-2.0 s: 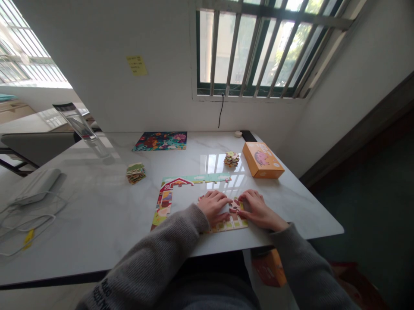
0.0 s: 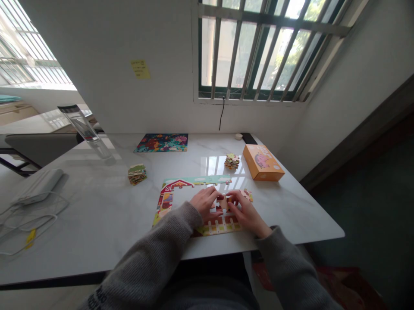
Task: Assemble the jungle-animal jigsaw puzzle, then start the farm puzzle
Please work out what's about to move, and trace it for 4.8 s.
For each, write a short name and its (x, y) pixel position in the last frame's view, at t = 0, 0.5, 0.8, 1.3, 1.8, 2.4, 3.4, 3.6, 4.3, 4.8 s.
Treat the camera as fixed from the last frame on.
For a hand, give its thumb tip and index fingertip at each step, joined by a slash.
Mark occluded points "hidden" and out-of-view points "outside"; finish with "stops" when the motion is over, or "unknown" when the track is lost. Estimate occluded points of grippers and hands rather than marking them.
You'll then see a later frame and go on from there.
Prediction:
pink and brown edge piece: (222, 204) (222, 201) (229, 201) (235, 208) stops
yellow-green edge piece: (205, 201) (205, 201) (205, 201) (205, 201) (205, 201) (209, 200) (219, 200) (221, 201) (225, 187) (226, 186)
left hand: (220, 212)/(222, 199) (219, 208)/(219, 197) (221, 211)/(224, 194) (227, 226)/(236, 214) (228, 227)/(235, 216) (216, 207)/(220, 195) (214, 206)/(217, 198) (216, 208)/(219, 200) (214, 202)/(218, 190) (224, 195)/(227, 184)
right hand: (230, 202)/(226, 197) (231, 207)/(224, 197) (236, 206)/(231, 199) (244, 212)/(237, 210) (244, 212)/(238, 212) (245, 213)/(237, 214) (240, 210)/(235, 202) (229, 210)/(225, 201) (232, 190)/(228, 183) (232, 190)/(229, 186)

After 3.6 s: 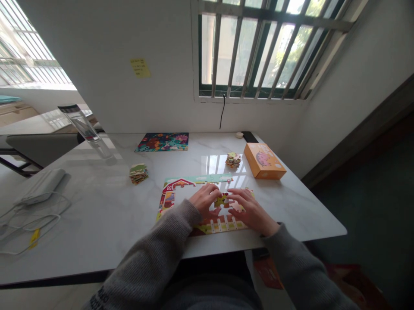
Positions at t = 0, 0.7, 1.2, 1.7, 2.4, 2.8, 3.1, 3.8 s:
brown and red edge piece: (248, 191) hidden hidden hidden (247, 193) (247, 193) (246, 189) (231, 188)
yellow-green edge piece: (223, 200) (226, 186) (228, 185) stops
left hand: (218, 207)/(221, 199) (216, 201)/(219, 189) (225, 193)/(228, 183) (225, 194)/(229, 185) (224, 194)/(229, 186) (224, 194)/(228, 185) (222, 191)/(224, 182) (230, 196)/(230, 181)
right hand: (231, 208)/(226, 200) (233, 189)/(230, 182) (233, 189)/(230, 185) (235, 189)/(231, 187) (247, 194)/(247, 185) (248, 197)/(250, 191) (246, 190)/(250, 187) (237, 184)/(238, 183)

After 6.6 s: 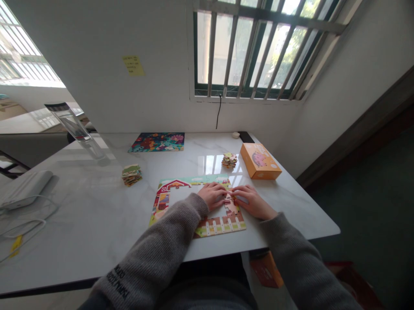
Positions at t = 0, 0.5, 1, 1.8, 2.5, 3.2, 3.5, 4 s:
farm puzzle border: (195, 206) (195, 206) (195, 206) (195, 206) (191, 199) (188, 190) stops
brown and red edge piece: (230, 196) (230, 197) (229, 196) (229, 196) (221, 188) (216, 181) (216, 181) hidden
pink and brown edge piece: (232, 208) (232, 208) (232, 208) (232, 208) (223, 198) (218, 190) (218, 190) hidden
yellow-green edge piece: (226, 186) (226, 186) (226, 186) (226, 186) (219, 181) (214, 174) (214, 174) hidden
left hand: (227, 201)/(228, 195) (228, 201)/(227, 197) (227, 200)/(227, 197) (160, 236)/(165, 213) (154, 230)/(157, 213) (153, 216)/(156, 201) (152, 214)/(154, 201) (173, 192)/(171, 176)
right hand: (235, 199)/(230, 196) (235, 198)/(231, 199) (231, 213)/(227, 197) (230, 231)/(223, 204) (223, 221)/(216, 199) (215, 209)/(211, 189) (215, 201)/(212, 183) (208, 187)/(208, 174)

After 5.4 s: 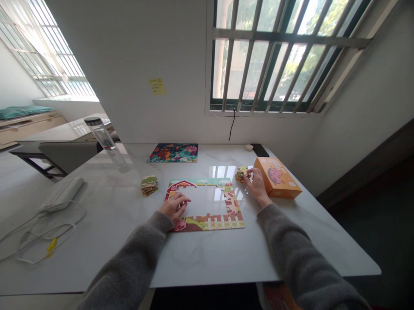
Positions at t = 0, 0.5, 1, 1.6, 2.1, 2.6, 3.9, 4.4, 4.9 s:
lime green puzzle piece: (243, 171) (198, 199) (198, 203) (196, 201) (197, 203) (199, 206) (210, 208) (207, 207) (206, 209)
pink and green puzzle piece: hidden hidden hidden (230, 193) (242, 194) stops
left hand: (186, 203)/(191, 202) (192, 208)/(193, 190) (196, 211)/(196, 197) (193, 209)/(191, 195) (195, 211)/(193, 198) (198, 214)/(196, 200) (206, 215)/(209, 201) (201, 213)/(206, 208) (204, 215)/(206, 212)
right hand: (246, 174)/(247, 173) (206, 205)/(205, 200) (206, 212)/(200, 196) (236, 197)/(234, 195) (249, 198)/(245, 196) (208, 212)/(204, 203) (218, 214)/(217, 209) (213, 213)/(210, 209) (213, 213)/(209, 213)

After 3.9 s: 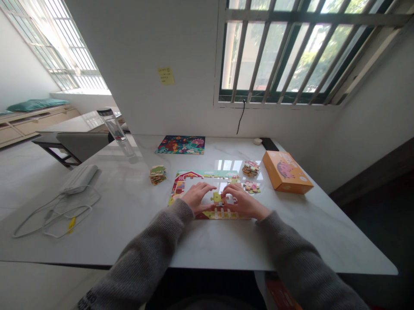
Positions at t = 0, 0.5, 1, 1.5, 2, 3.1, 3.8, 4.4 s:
pink and green puzzle piece: (252, 186) (252, 186) (252, 186) (252, 186) (248, 185) (215, 195) (214, 200) (216, 196)
left hand: (212, 205)/(216, 191) (208, 203)/(212, 198) (210, 205)/(212, 203) (211, 204)/(214, 204) (209, 204)/(215, 199) (212, 193)/(209, 198) (211, 194)/(206, 200) (211, 203)/(215, 192)
right hand: (225, 204)/(223, 200) (220, 203)/(217, 199) (219, 203)/(216, 203) (221, 204)/(216, 206) (248, 189)/(244, 182) (218, 201)/(213, 187) (220, 204)/(213, 199) (220, 201)/(216, 190)

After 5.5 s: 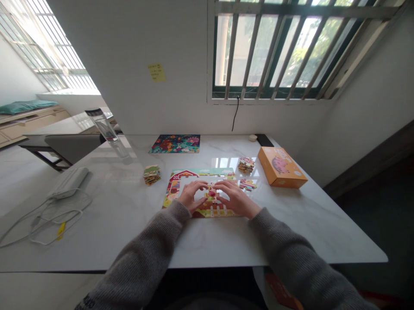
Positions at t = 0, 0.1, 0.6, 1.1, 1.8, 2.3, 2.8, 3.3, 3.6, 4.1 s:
red and blue striped piece: (247, 183) (247, 183) (247, 183) (247, 183) (247, 183) (246, 183) (233, 193) (233, 194) (232, 196) (210, 196)
left hand: (206, 197)/(208, 188) (204, 197)/(207, 187) (201, 199)/(206, 197) (204, 200)/(206, 198) (205, 202)/(210, 195) (204, 201)/(209, 196) (203, 199)/(208, 196) (204, 199)/(209, 198) (204, 198)/(210, 197) (211, 202)/(211, 187)
right hand: (218, 196)/(211, 188) (220, 192)/(214, 186) (215, 191)/(210, 189) (214, 190)/(209, 190) (224, 187)/(217, 186) (247, 188)/(244, 181) (239, 190)/(238, 182) (237, 199)/(236, 188) (233, 192)/(236, 194) (216, 192)/(219, 195)

